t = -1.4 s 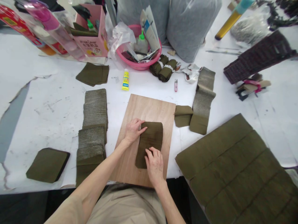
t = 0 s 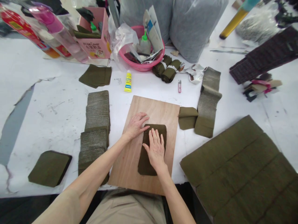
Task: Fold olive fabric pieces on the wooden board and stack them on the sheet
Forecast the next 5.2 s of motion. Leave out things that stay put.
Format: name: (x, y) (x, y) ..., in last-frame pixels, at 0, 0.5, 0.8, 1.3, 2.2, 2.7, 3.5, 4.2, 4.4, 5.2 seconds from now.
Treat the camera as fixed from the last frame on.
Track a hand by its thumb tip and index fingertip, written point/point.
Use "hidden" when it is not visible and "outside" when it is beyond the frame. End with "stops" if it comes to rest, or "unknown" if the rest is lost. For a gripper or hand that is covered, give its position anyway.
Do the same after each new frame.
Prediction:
olive fabric piece: (149, 161) (149, 161) (149, 161) (149, 161) (149, 161) (149, 161) (149, 161) (149, 161) (153, 167) (154, 167)
left hand: (149, 127)/(149, 119) (151, 129)/(152, 122) (154, 139)/(159, 131) (153, 139)/(159, 131) (148, 130)/(153, 124) (147, 131)/(152, 124) (147, 130)/(153, 125) (142, 135)/(143, 133) (144, 159)/(145, 155) (146, 156)/(143, 157)
right hand: (145, 146)/(149, 134) (143, 154)/(146, 142) (144, 165)/(148, 153) (153, 152)/(159, 141) (148, 148)/(153, 136) (145, 148)/(148, 136) (142, 160)/(145, 147) (162, 162)/(161, 156) (159, 158)/(159, 153) (162, 157)/(161, 158)

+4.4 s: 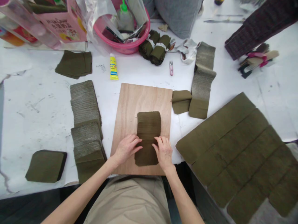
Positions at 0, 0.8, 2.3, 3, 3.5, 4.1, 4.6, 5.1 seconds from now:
left hand: (141, 146)/(141, 142) (142, 143)/(139, 145) (140, 140)/(137, 143) (140, 140)/(137, 142) (140, 140)/(139, 138) (140, 139)/(138, 140) stops

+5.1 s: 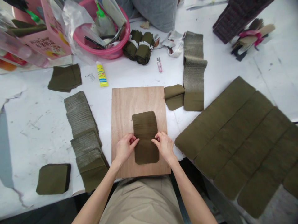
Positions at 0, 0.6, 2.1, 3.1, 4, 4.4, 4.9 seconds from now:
left hand: (137, 139)/(135, 142) (138, 140)/(136, 139) (138, 143)/(134, 149) (138, 144)/(134, 150) (138, 144)/(134, 150) (138, 145)/(134, 148) (137, 142)/(136, 131)
right hand: (154, 139)/(156, 140) (154, 139)/(155, 139) (155, 138)/(156, 139) (155, 139)/(156, 138) (158, 141)/(159, 139) (155, 134)/(155, 130) (155, 136)/(155, 137)

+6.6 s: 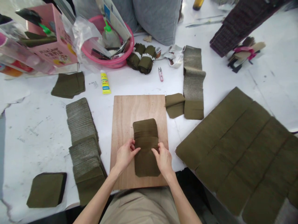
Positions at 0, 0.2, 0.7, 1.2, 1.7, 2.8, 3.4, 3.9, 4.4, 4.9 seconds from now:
left hand: (139, 148)/(135, 146) (139, 148)/(135, 145) (139, 148)/(135, 145) (139, 148)/(135, 145) (139, 148)/(134, 145) (138, 146)/(135, 144) (138, 145)/(134, 144) (138, 145)/(134, 144) (138, 145)/(134, 143) (138, 145)/(142, 141)
right hand: (154, 149)/(157, 149) (154, 149)/(157, 148) (155, 149)/(157, 148) (155, 149)/(157, 147) (154, 149)/(157, 147) (154, 139)/(156, 139) (153, 141)/(157, 143) (154, 139)/(156, 137) (154, 138)/(155, 138) (155, 147)/(154, 147)

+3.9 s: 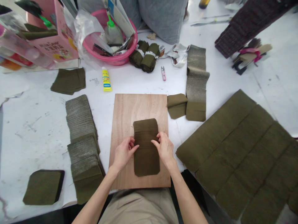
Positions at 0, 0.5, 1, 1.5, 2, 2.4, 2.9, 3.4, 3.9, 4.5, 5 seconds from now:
olive fabric piece: (146, 157) (146, 157) (147, 160) (146, 158) (146, 158) (159, 176) (235, 210) outside outside outside outside
left hand: (138, 145)/(134, 143) (137, 145)/(134, 143) (138, 145)/(142, 141) (141, 148)/(139, 146) (140, 154)/(141, 147) (153, 168)/(151, 158) (232, 205)/(220, 194) outside outside/(290, 202) outside/(289, 201) outside/(286, 198)
right hand: (154, 139)/(157, 138) (155, 138)/(156, 138) (155, 148)/(154, 147) (155, 151)/(157, 154) (155, 153)/(155, 154) (170, 170)/(168, 168) (250, 218)/(245, 216) outside outside outside outside

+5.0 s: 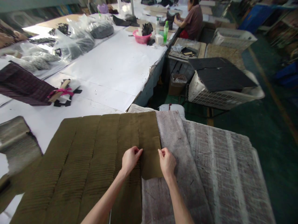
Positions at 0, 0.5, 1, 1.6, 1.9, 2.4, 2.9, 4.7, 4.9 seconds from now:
left hand: (142, 149)/(138, 155) (142, 149)/(138, 155) (142, 149)/(138, 155) (142, 149)/(138, 156) (142, 149)/(138, 155) (142, 149)/(138, 155) (142, 149)/(138, 156) (91, 203)/(94, 189) outside

